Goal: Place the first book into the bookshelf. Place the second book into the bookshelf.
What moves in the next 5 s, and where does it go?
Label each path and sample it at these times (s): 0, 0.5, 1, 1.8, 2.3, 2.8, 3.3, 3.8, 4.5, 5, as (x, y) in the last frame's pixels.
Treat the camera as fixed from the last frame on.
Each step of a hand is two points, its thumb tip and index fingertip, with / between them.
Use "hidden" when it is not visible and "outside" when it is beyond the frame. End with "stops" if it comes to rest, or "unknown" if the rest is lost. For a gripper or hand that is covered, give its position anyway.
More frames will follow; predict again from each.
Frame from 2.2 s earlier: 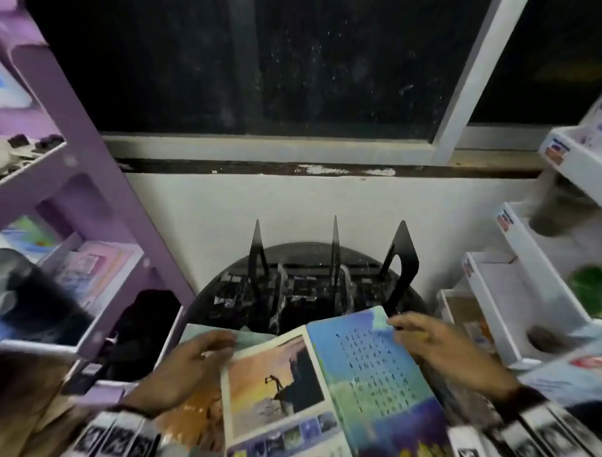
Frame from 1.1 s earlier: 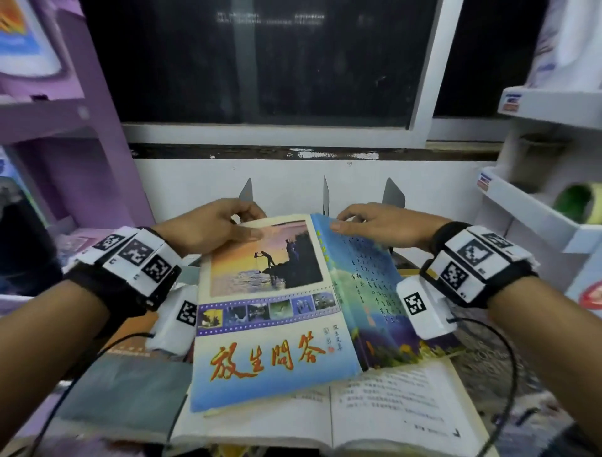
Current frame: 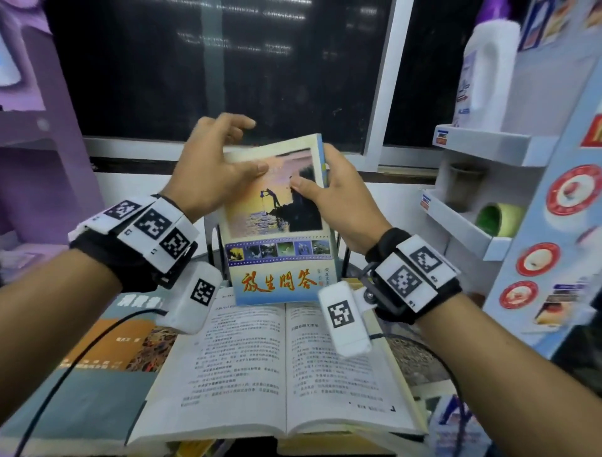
blue paperback with sunset cover: (280, 224) (273, 227) (265, 225) (246, 214) (227, 229) (217, 232) (213, 231) (218, 230) stops
cream-yellow paperback: (285, 363) (285, 363) (285, 363) (285, 363) (285, 363) (285, 363) (285, 363) (285, 363) (272, 365) (276, 363)
left hand: (268, 164)/(256, 125) (261, 160)/(252, 144) (260, 159)/(249, 147) (219, 189)/(221, 185) (212, 203)/(218, 196) (206, 205)/(218, 196) (205, 209)/(218, 197) (182, 195)/(189, 194) (249, 281)/(249, 289) (246, 298)/(235, 302)
right hand: (290, 173)/(294, 154) (292, 187)/(297, 152) (277, 183)/(274, 158) (249, 183)/(254, 166) (225, 201)/(231, 188) (203, 229)/(219, 198) (204, 236)/(219, 203) (220, 228)/(232, 211) (313, 295)/(321, 286) (317, 307)/(324, 296)

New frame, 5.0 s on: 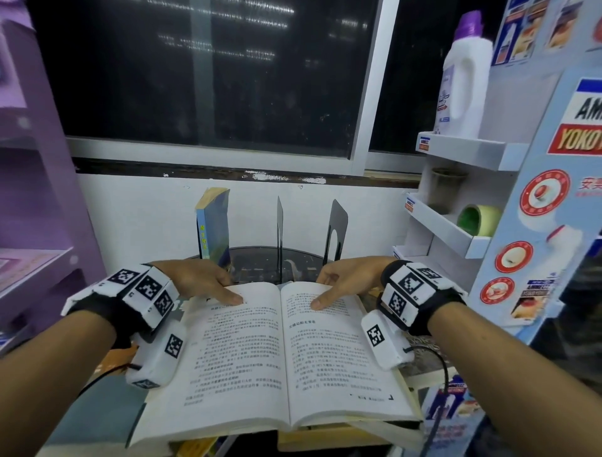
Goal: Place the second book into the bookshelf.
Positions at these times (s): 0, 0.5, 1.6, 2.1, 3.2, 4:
cream-yellow paperback: (284, 354) (284, 350) (284, 253) (269, 244) (246, 240) (251, 234)
left hand: (243, 298)/(230, 303) (232, 292)/(219, 289) (205, 192)/(201, 185) (219, 170)/(236, 174) (206, 178)/(219, 166) (215, 170)/(220, 159)
right hand: (312, 305)/(318, 295) (310, 298)/(322, 283) (345, 213)/(356, 199) (292, 175)/(308, 173) (269, 201)/(282, 174) (267, 190)/(263, 174)

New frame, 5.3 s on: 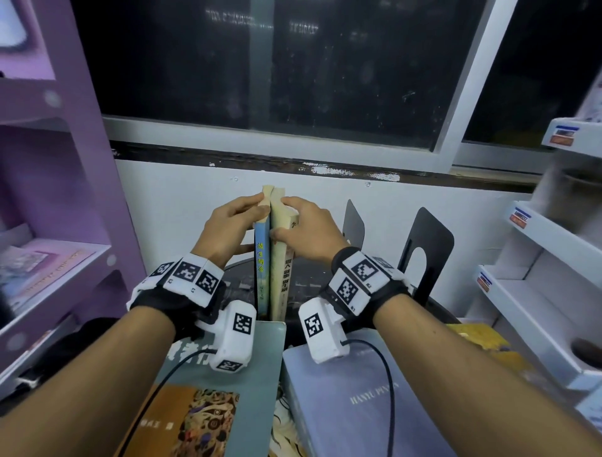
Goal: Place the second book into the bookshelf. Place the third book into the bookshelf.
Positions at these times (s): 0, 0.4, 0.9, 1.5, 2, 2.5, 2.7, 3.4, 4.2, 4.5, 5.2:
gray-green textbook with orange band: (207, 410) (207, 410) (207, 410) (207, 410) (207, 410) (173, 426) (173, 427) (158, 370) (319, 299) (374, 325) (374, 333)
left hand: (265, 204)/(266, 192) (265, 204)/(267, 192) (262, 206)/(265, 194) (252, 219)/(250, 214) (201, 296)/(187, 294) (189, 344)/(163, 312) (185, 346)/(161, 315) (139, 275)/(133, 250) (287, 178)/(242, 117) (359, 243)/(322, 178) (368, 225)/(337, 182)
right hand: (273, 229)/(284, 196) (266, 263)/(279, 206) (263, 261)/(276, 204) (263, 257)/(281, 220) (241, 324)/(272, 304) (232, 370)/(266, 352) (231, 369)/(261, 338) (224, 292)/(239, 265) (383, 189)/(405, 110) (417, 228)/(435, 155) (411, 212)/(471, 171)

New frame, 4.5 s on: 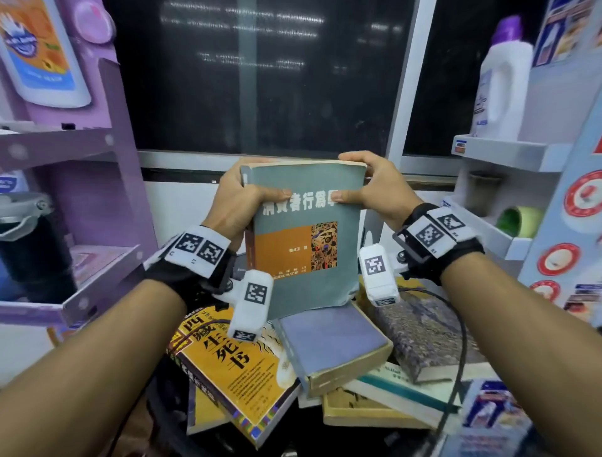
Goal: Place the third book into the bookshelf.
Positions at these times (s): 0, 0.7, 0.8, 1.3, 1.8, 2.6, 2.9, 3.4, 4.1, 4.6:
gray-green textbook with orange band: (304, 240) (305, 244) (303, 245) (300, 246) (311, 255) (304, 250) (310, 250) (319, 239) (298, 214) (280, 225)
left hand: (293, 199)/(276, 172) (295, 189)/(284, 173) (294, 188)/(282, 176) (275, 155)/(289, 167) (291, 179)/(299, 173) (289, 179)/(281, 177) (302, 173)/(291, 175) (283, 165)/(274, 163) (264, 203)/(261, 197) (261, 208)/(254, 195)
right hand: (329, 196)/(339, 159) (327, 189)/(357, 166) (325, 184)/(357, 165) (293, 197)/(313, 171) (295, 206)/(297, 184) (301, 201)/(305, 175) (307, 197)/(319, 173) (318, 182)/(333, 173) (295, 173)/(308, 168) (274, 191)/(285, 186)

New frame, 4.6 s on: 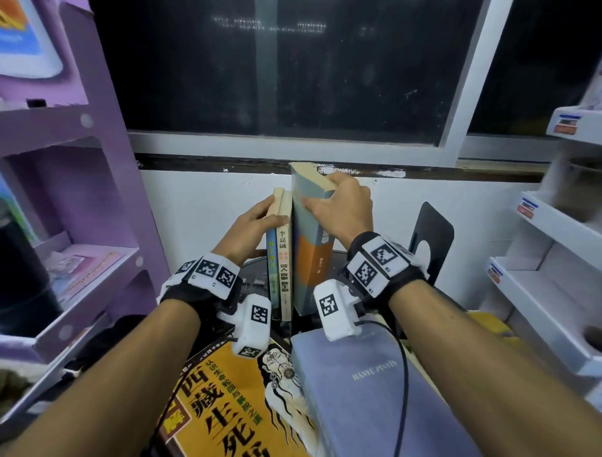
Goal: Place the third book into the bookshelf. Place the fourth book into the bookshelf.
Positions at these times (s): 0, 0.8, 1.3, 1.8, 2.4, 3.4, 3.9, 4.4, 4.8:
gray-green textbook with orange band: (311, 243) (302, 256) (298, 258) (297, 260) (306, 230) stops
thick lavender dictionary: (376, 396) (376, 396) (376, 396) (376, 396) (376, 396) (360, 381) (365, 384) (355, 350) (317, 306)
left hand: (284, 216)/(274, 195) (283, 216)/(273, 196) (285, 217)/(274, 197) (284, 218)/(272, 199) (274, 224)/(267, 212) (340, 360)/(308, 345) (340, 360)/(310, 364) (341, 329)/(319, 313) (310, 285)/(290, 244)
right hand: (303, 194)/(317, 186) (285, 240)/(308, 198) (283, 261)/(301, 220) (281, 260)/(297, 217) (297, 255)/(320, 226) (369, 376)/(392, 367) (379, 394)/(400, 379) (377, 368)/(399, 315) (334, 334)/(382, 271)

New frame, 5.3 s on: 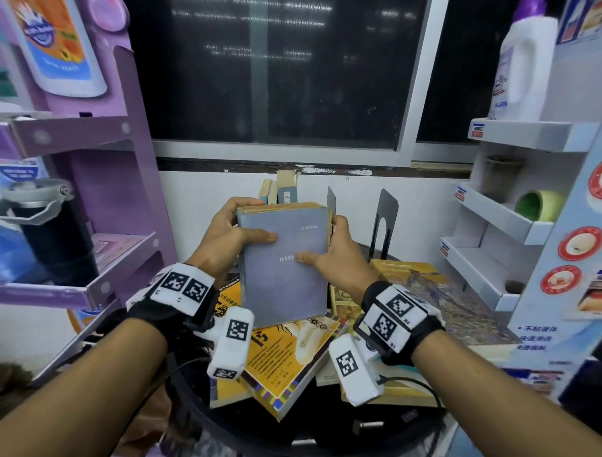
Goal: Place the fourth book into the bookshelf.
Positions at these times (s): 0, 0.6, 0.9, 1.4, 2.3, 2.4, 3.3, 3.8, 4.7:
thick lavender dictionary: (284, 264) (279, 269) (279, 269) (302, 273) (307, 278) (307, 278) (321, 255) (321, 239) (308, 242)
left hand: (276, 235)/(265, 203) (240, 203)/(264, 211) (243, 208)/(270, 212) (287, 212)/(283, 207) (309, 209)/(320, 212) (310, 209)/(318, 210) (283, 180)/(287, 181) (291, 177)/(282, 172) (293, 180)/(283, 174)
right hand: (293, 253)/(319, 220) (295, 246)/(315, 218) (292, 234)/(308, 213) (283, 245)/(298, 219) (293, 242)/(317, 219) (293, 241)/(316, 218) (325, 219)/(336, 206) (324, 206)/(335, 195) (294, 219)/(312, 203)

